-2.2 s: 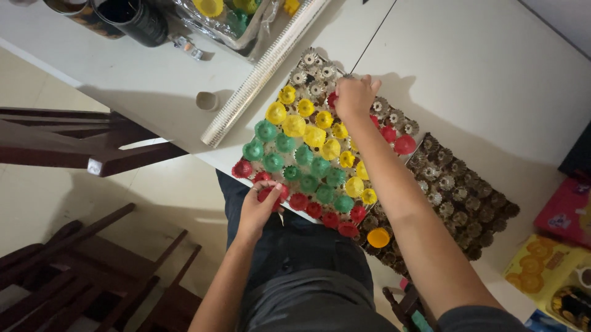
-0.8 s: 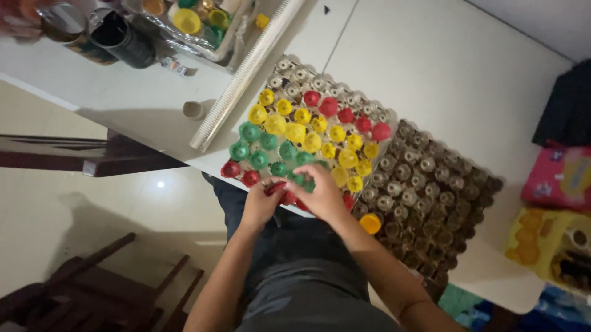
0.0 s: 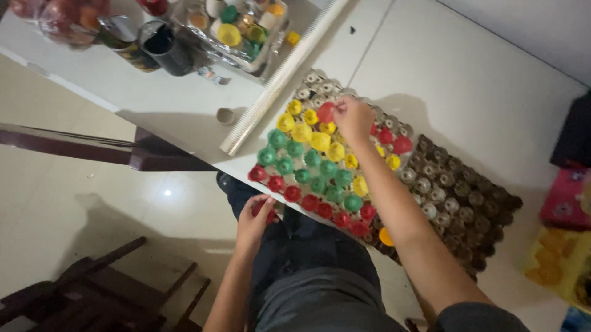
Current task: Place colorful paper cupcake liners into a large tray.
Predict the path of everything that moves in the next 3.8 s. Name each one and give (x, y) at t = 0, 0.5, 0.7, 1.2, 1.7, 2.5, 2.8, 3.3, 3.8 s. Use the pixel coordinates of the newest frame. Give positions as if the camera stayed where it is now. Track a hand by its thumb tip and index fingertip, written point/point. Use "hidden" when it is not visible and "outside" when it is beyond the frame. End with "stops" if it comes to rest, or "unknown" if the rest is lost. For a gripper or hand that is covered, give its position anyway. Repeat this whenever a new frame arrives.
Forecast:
stack of red cupcake liners: (264, 211) (248, 208) (251, 204) (252, 203) (252, 201) (253, 199) (255, 198) (261, 198) (264, 202)
red cupcake liner: (326, 113) (316, 92) stops
left hand: (270, 199)/(271, 198) (254, 197)/(255, 195) (257, 194)/(258, 192) (258, 193)/(260, 191) (256, 190)/(259, 189) (257, 188)/(260, 188) (259, 189)/(261, 187) (263, 193)/(267, 186) (266, 196)/(269, 190)
right hand: (334, 109)/(337, 104) (326, 98)/(326, 95) (329, 98)/(327, 96) (321, 100)/(325, 95) (320, 99)/(325, 96) (323, 100)/(328, 93) (320, 101)/(329, 90) (323, 106)/(321, 102) (322, 107)/(321, 105)

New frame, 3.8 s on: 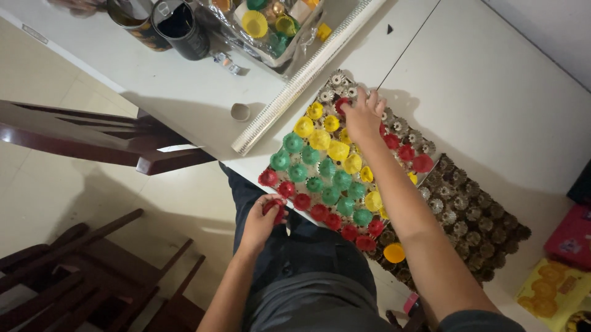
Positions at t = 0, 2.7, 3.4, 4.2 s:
stack of red cupcake liners: (274, 211) (280, 254) (302, 228) (288, 203)
left hand: (277, 206)/(281, 198) (279, 249)/(282, 238) (313, 223)/(315, 218) (305, 195)/(298, 184)
right hand: (346, 115)/(343, 112) outside (314, 235)/(321, 225) (311, 190)/(315, 185)

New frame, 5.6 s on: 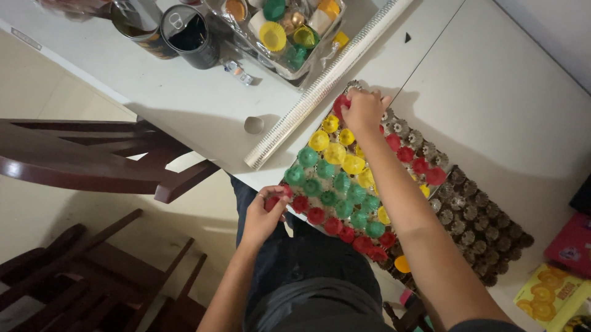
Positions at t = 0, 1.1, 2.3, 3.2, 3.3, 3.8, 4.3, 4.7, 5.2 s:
stack of red cupcake liners: (272, 204) (274, 205) (278, 209) (280, 208) (282, 210) (278, 215) (275, 212) (274, 212) (274, 217)
left hand: (285, 197)/(283, 191) (286, 202)/(284, 194) (289, 205)/(285, 197) (289, 209)/(289, 197) (290, 211)/(290, 199) (288, 214)/(287, 203) (284, 211)/(284, 200) stops
right hand: (345, 109)/(349, 102) (344, 108)/(349, 98) (344, 113)/(340, 113) (362, 115)/(350, 110) (364, 122)/(348, 110) (350, 114)/(339, 107) (344, 110)/(335, 107) (341, 122)/(333, 108) (345, 108)/(337, 106)

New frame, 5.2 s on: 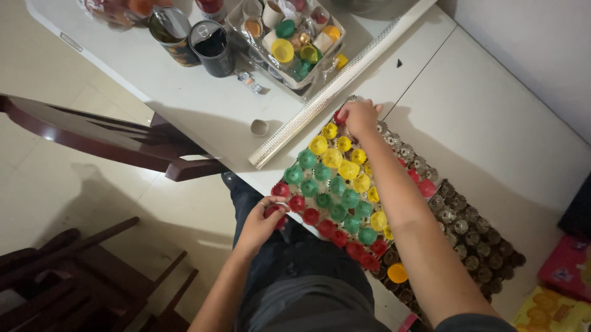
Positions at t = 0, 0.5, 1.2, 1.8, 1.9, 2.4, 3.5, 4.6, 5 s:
stack of red cupcake liners: (275, 214) (281, 213) (321, 232) (319, 240) (318, 239) (323, 239) (325, 240) (345, 238) (354, 226)
red cupcake liner: (340, 117) (348, 108) stops
red cupcake liner: hidden hidden (346, 239) (464, 176) (462, 172) (454, 168) (451, 168) (469, 179) (469, 179)
left hand: (283, 210)/(285, 201) (284, 206)/(289, 205) (335, 232)/(332, 227) (332, 236)/(329, 231) (330, 236)/(327, 231) (334, 235)/(332, 231) (338, 235)/(334, 231) (347, 233)/(354, 228) (360, 225)/(362, 220)
right hand: (347, 120)/(340, 118) (316, 191)/(320, 186) (344, 232)/(346, 229) (461, 177)/(466, 177) (460, 175)/(465, 175) (450, 170)/(451, 170) (448, 168)/(455, 169) (436, 178)/(458, 166) (369, 234)/(373, 226)

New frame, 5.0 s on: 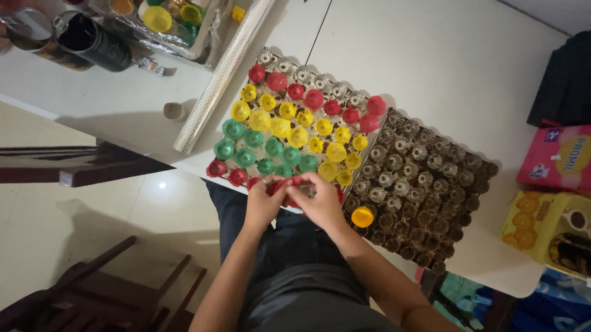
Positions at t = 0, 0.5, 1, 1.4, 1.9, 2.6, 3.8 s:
stack of red cupcake liners: (276, 189) (269, 189) (256, 193) (259, 199) (259, 198) (258, 197) (270, 174)
left hand: (285, 186)/(288, 181) (274, 181)/(272, 178) (270, 190)/(262, 179) (270, 194)/(263, 185) (271, 193)/(265, 185) (269, 192)/(265, 184) (284, 167)/(281, 167)
right hand: (288, 192)/(293, 182) (280, 182)/(283, 180) (361, 97)/(365, 96) (359, 97)/(362, 91) (360, 95)/(363, 88) (370, 98)/(362, 98) (286, 177)/(289, 175)

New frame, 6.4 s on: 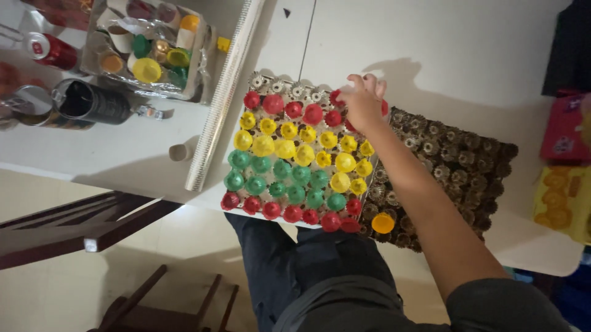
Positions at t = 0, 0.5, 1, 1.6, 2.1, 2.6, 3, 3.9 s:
stack of red cupcake liners: hidden hidden hidden (266, 205) (263, 201) (240, 208) (232, 226) (245, 217)
red cupcake liner: hidden hidden hidden hidden hidden (307, 121) (314, 100) (312, 103)
right hand: (352, 105)/(339, 105) (343, 103)/(338, 102) (360, 110)/(338, 89) (286, 205)/(294, 187) (276, 201)/(277, 187) (314, 120)/(316, 119) (318, 96)/(317, 92) (315, 100)/(316, 86)

